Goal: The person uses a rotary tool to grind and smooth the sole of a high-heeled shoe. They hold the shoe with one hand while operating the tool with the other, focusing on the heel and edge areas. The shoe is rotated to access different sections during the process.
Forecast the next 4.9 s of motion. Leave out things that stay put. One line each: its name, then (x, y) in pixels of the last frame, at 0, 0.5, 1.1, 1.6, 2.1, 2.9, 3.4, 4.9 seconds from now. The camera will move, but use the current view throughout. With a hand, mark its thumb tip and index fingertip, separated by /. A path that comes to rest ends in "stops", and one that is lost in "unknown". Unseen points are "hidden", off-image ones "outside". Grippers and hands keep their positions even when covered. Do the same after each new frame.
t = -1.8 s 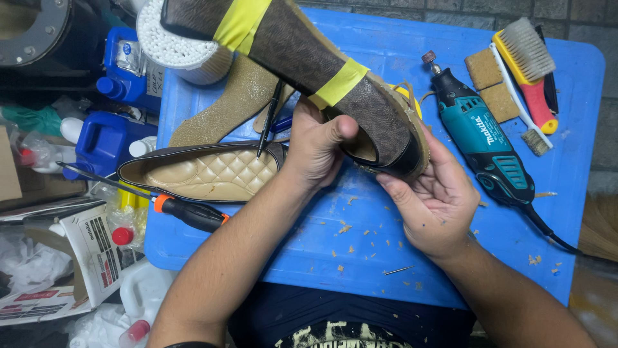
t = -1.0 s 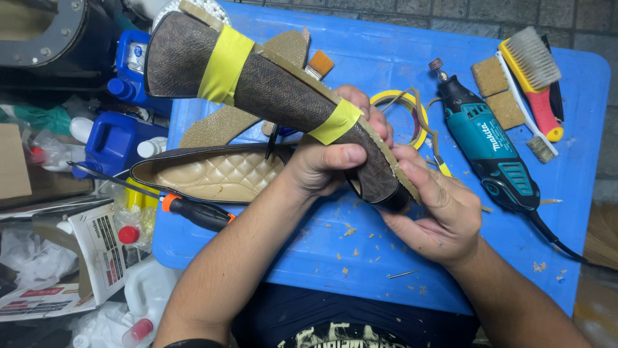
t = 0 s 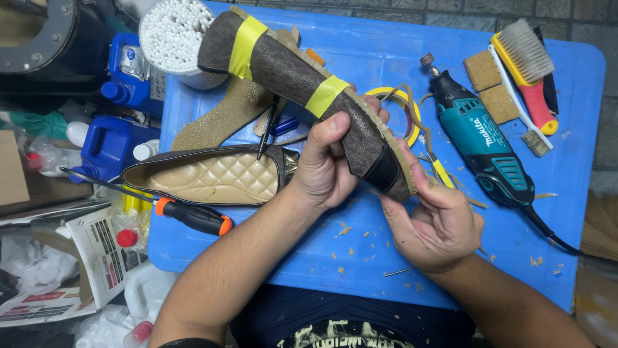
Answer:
brown shoe with yellow-taped sole: (307, 87) (274, 116) (274, 131) (279, 118) (294, 80) (369, 85) (370, 85) (409, 100)
teal Makita rotary tool: (479, 137) (479, 137) (479, 137) (479, 137) (479, 137) (479, 137) (481, 123) (503, 168)
left hand: (340, 119)/(356, 93) (354, 149)/(333, 103) (357, 156)/(351, 125) (361, 139)/(351, 105) (358, 136)/(351, 80) (375, 134)/(349, 70) (374, 125)/(376, 100) (366, 180)/(362, 157)
right hand: (378, 196)/(414, 172) (390, 192)/(425, 157) (393, 185)/(405, 144) (392, 178)/(409, 136) (384, 189)/(410, 139) (433, 172)/(429, 146) (459, 143)/(491, 94) (475, 194)/(480, 128)

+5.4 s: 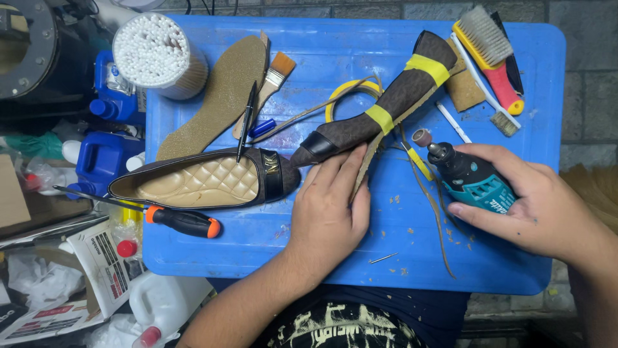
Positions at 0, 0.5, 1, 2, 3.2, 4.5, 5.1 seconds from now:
teal Makita rotary tool: (479, 189) (460, 190) (451, 184) (447, 187) stops
right hand: (452, 214)/(458, 154) (435, 214)/(441, 157) (429, 209)/(444, 155) (423, 211)/(429, 160) (423, 207)/(429, 150) (420, 212)/(425, 161) (422, 207)/(430, 156)

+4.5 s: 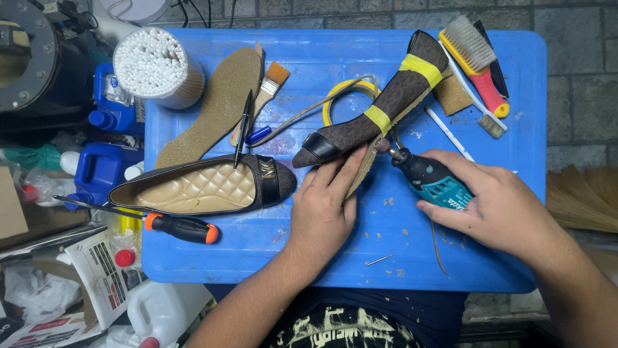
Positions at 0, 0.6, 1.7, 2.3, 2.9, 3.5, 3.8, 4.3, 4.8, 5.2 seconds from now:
teal Makita rotary tool: (440, 187) (441, 183) (438, 192) (436, 193) (434, 196) (433, 201) (438, 183) (433, 196) (431, 203) (441, 196)
right hand: (417, 211)/(421, 161) (419, 205)/(426, 155) (414, 215)/(420, 165) (414, 215)/(418, 162) (413, 220)/(414, 166) (412, 222)/(412, 168) (415, 208)/(423, 154) (412, 220)/(414, 165) (409, 225)/(410, 170) (418, 222)/(424, 170)

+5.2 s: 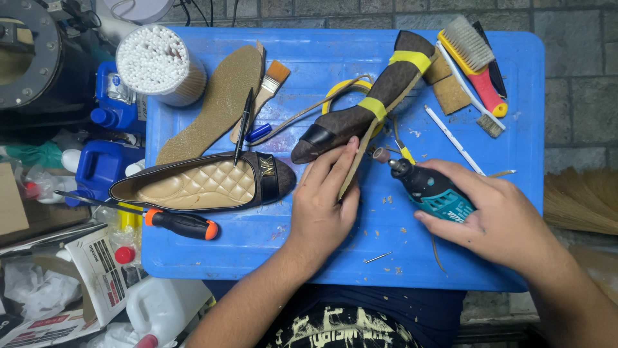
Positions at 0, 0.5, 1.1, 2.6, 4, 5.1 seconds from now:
teal Makita rotary tool: (439, 196) (450, 193) (442, 183) (427, 188) (425, 199) (432, 185)
left hand: (350, 184)/(356, 138) (350, 171)/(353, 131) (353, 172)/(355, 129) (356, 176)/(358, 134) stops
right hand: (417, 222)/(423, 170) (435, 220)/(440, 161) (423, 209)/(430, 152) (407, 210)/(412, 153) (405, 224)/(413, 171) (409, 208)/(421, 155)

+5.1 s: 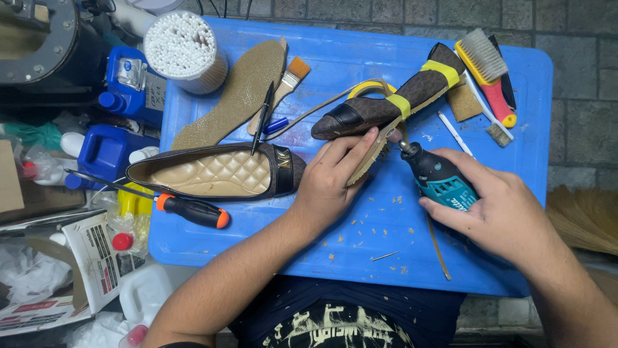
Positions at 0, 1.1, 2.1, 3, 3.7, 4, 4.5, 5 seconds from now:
teal Makita rotary tool: (444, 184) (432, 201) (427, 204) (472, 185) (451, 179) (452, 180) (453, 183) (444, 193)
left hand: (368, 174)/(376, 128) (369, 177)/(376, 128) (372, 174)/(376, 126) (385, 140)/(385, 94) (381, 141)/(385, 93) (379, 143)/(386, 92) (380, 143)/(387, 95) (386, 146)/(386, 96)
right hand: (421, 205)/(434, 154) (415, 223)/(420, 168) (410, 225)/(415, 170) (448, 207)/(464, 148) (432, 202)/(440, 141) (432, 203)/(441, 141) (431, 205)/(439, 146) (428, 217)/(427, 158)

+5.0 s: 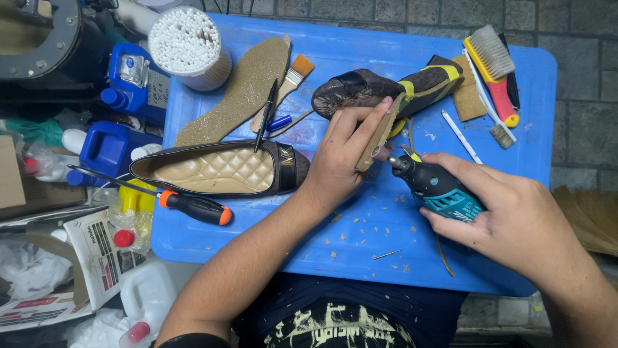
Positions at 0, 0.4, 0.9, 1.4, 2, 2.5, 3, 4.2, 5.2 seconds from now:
teal Makita rotary tool: (445, 195) (447, 193) (446, 188) (440, 198) (438, 198) (435, 202) (433, 205) (459, 165) (457, 168)
left hand: (387, 148)/(388, 98) (386, 148)/(388, 99) (386, 146)/(389, 96) (391, 150)/(386, 96) (387, 152)/(385, 96) (388, 155)/(384, 95) (387, 159)/(383, 97) (378, 154)/(387, 117) (378, 156)/(387, 119)
right hand: (429, 219)/(428, 161) (431, 217)/(432, 157) (428, 212)/(434, 152) (420, 219)/(426, 162) (422, 220)/(424, 164) (419, 225)/(420, 168) (417, 226)/(419, 170) (439, 186)/(453, 135) (434, 189)/(447, 132)

